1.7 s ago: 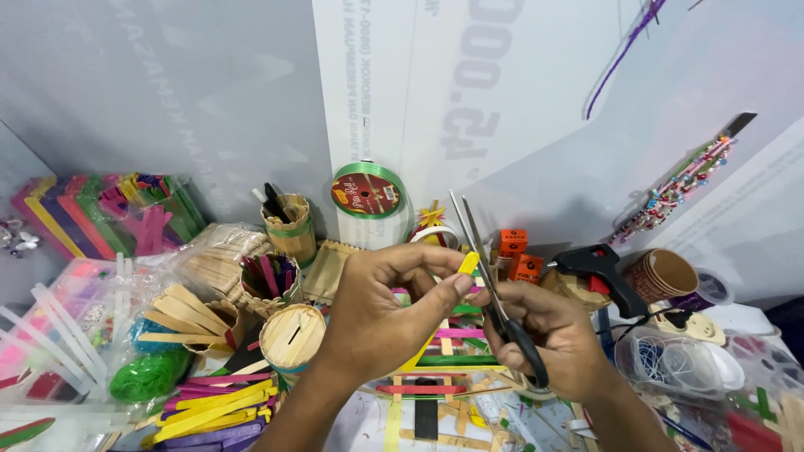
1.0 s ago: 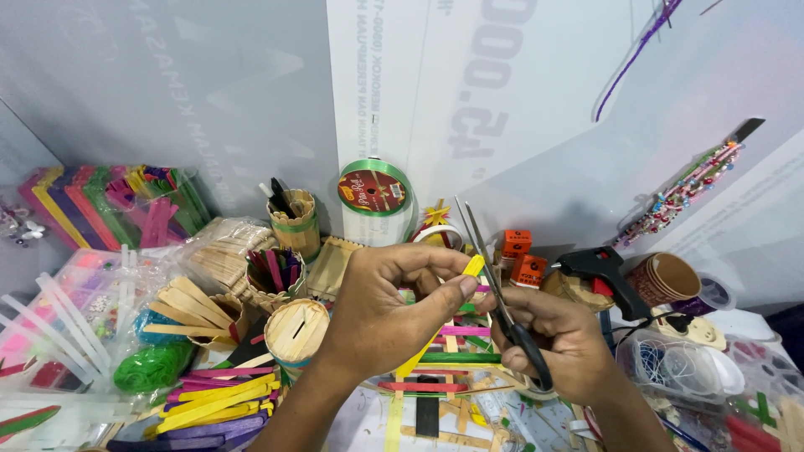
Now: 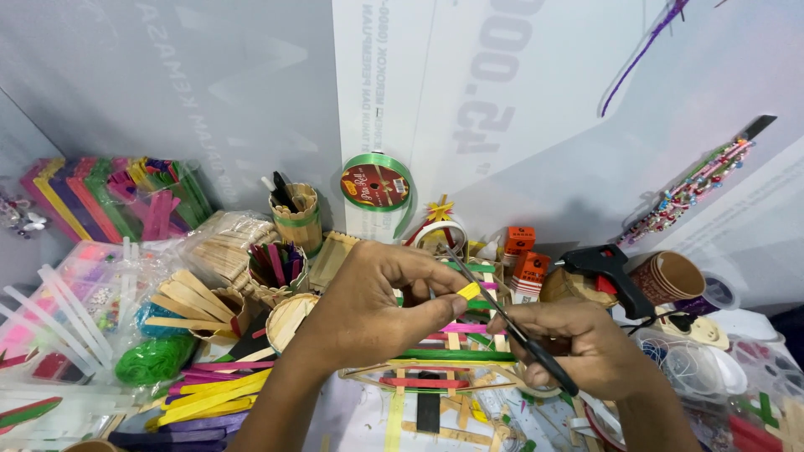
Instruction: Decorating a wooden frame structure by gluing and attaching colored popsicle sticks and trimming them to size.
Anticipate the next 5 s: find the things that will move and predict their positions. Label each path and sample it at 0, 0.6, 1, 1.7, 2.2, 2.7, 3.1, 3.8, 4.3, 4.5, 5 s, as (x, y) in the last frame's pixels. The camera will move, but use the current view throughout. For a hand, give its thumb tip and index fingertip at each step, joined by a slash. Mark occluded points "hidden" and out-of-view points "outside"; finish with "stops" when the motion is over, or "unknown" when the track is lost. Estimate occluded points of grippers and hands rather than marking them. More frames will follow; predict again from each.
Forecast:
black-handled scissors: (494, 305) (497, 308) (507, 297) (507, 308) (508, 315) (534, 264) (546, 253) (571, 235) (563, 224) (562, 224) (533, 229)
yellow popsicle stick: (466, 294) (468, 296) (453, 288) (456, 298) (452, 304) (464, 314) (463, 261) (461, 229) (464, 245) (462, 243) (452, 251)
left hand: (465, 301)/(474, 297) (463, 303)/(475, 300) (452, 299)/(458, 291) (452, 303)/(463, 304) (444, 312)/(457, 310) (465, 319)/(477, 325) (454, 251)/(439, 264) (427, 226)/(426, 217) (430, 239)/(431, 226) (429, 238)/(429, 225) (408, 245)/(419, 236)
right hand: (517, 369)/(489, 329) (532, 379)/(496, 325) (535, 368)/(504, 302) (527, 367)/(501, 321) (529, 371)/(508, 311) (500, 318)/(509, 268) (506, 298)/(520, 256) (530, 273)/(544, 235) (523, 260)/(537, 223) (524, 260)/(533, 227) (497, 263)/(514, 223)

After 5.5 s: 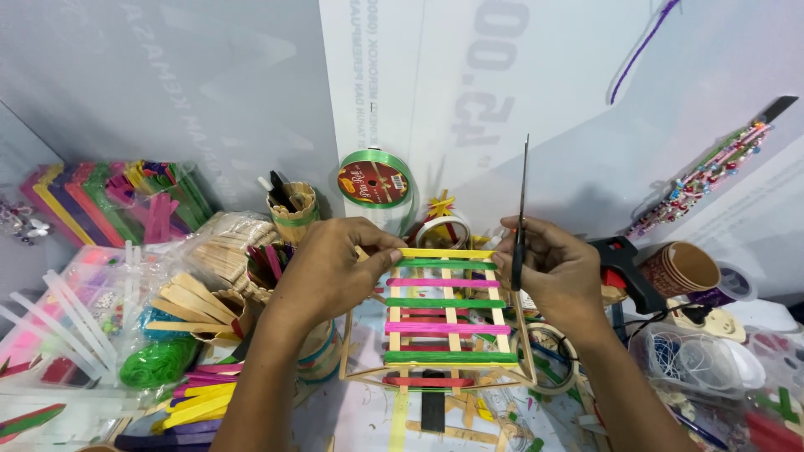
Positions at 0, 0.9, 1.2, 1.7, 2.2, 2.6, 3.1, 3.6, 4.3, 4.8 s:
left hand: (392, 258)/(406, 247) (397, 246)/(408, 241) (398, 244)/(411, 242) (398, 242)/(410, 241) (400, 243)/(411, 240) (399, 241)/(408, 239) (399, 249)/(409, 243) (397, 240)/(409, 245) (402, 244)/(409, 248) (404, 243)/(410, 247)

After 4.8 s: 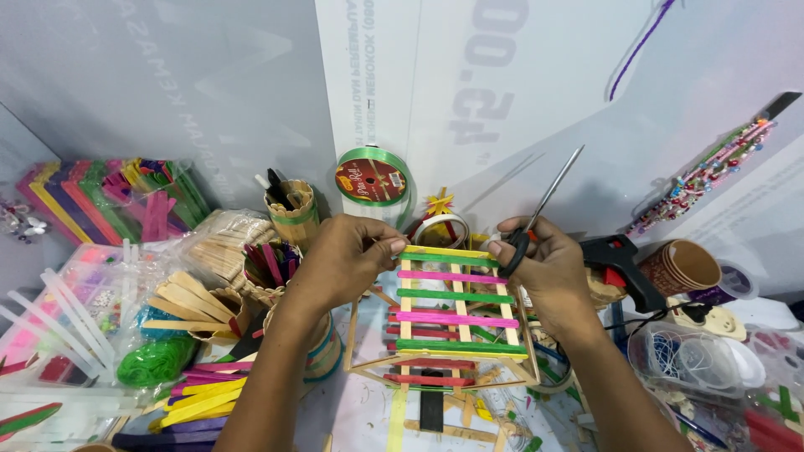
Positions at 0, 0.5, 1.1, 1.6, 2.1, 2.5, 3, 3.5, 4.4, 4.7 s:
black-handled scissors: (534, 217) (535, 216) (538, 214) (539, 214) (535, 215) (532, 219) (550, 211) (540, 216) stops
yellow popsicle stick: (450, 251) (448, 252) (454, 252) (452, 254) (445, 257) (447, 257) (443, 257) (445, 257) (440, 245) (433, 236)
left hand: (402, 241)/(408, 246) (399, 241)/(406, 243) (401, 249)/(408, 244) (401, 247)/(413, 249) (388, 234)/(401, 236) (393, 240)/(400, 257) (381, 221)/(393, 238) (395, 259)/(401, 253) (387, 231)/(392, 233) (387, 218)/(398, 215)
right hand: (491, 243)/(505, 228) (491, 243)/(503, 227) (496, 237)/(507, 222) (493, 249)/(505, 220) (493, 245)/(505, 222) (494, 248)/(503, 231) (507, 236)/(515, 218) (500, 251)/(509, 226) stops

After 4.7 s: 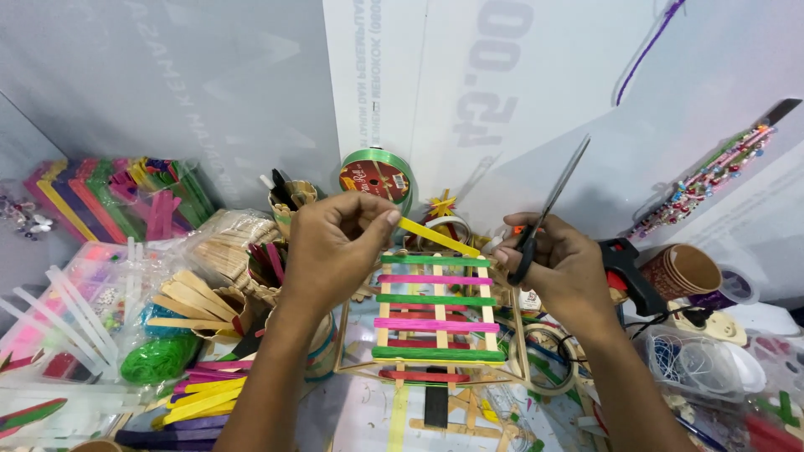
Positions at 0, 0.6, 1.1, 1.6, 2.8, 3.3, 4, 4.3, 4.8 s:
black-handled scissors: (543, 215) (464, 179) (559, 138) (570, 171) (526, 217) (521, 219) (517, 220) (525, 213) (525, 216)
yellow popsicle stick: (436, 237) (442, 209) (477, 196) (469, 229) (449, 250) stops
left hand: (391, 219)/(402, 216) (429, 218)/(439, 201) (440, 274)/(443, 216) (430, 242)/(445, 239) (404, 241)/(419, 232) (406, 249)/(420, 235) (403, 249)/(417, 245) (399, 250)/(414, 249) (398, 247)/(406, 247)
right hand: (497, 255)/(507, 221) (439, 236)/(440, 195) (485, 175)/(512, 143) (500, 206)/(528, 170) (490, 252)/(498, 215) (487, 256)/(494, 220) (488, 256)/(491, 220) (488, 254)/(496, 216) (495, 253)/(501, 226)

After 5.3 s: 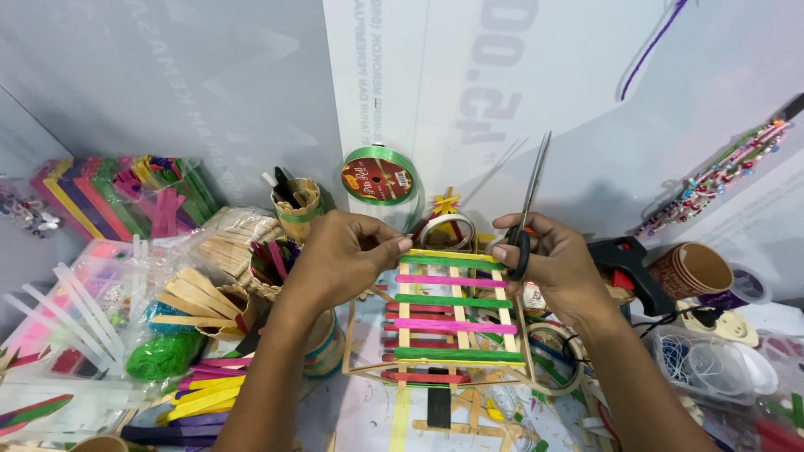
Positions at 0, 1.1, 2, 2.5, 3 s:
black-handled scissors: (525, 213) (526, 217) (564, 238) hidden hidden
yellow popsicle stick: (451, 255) (452, 255) (455, 254) (454, 254) (468, 260)
left hand: (400, 246)/(406, 246) (402, 253)/(409, 251) (403, 247)/(401, 234) (420, 261)/(419, 236) (433, 268)/(433, 230)
right hand: (495, 254)/(500, 227) (493, 250)/(493, 230) (528, 286)/(529, 244) outside unknown

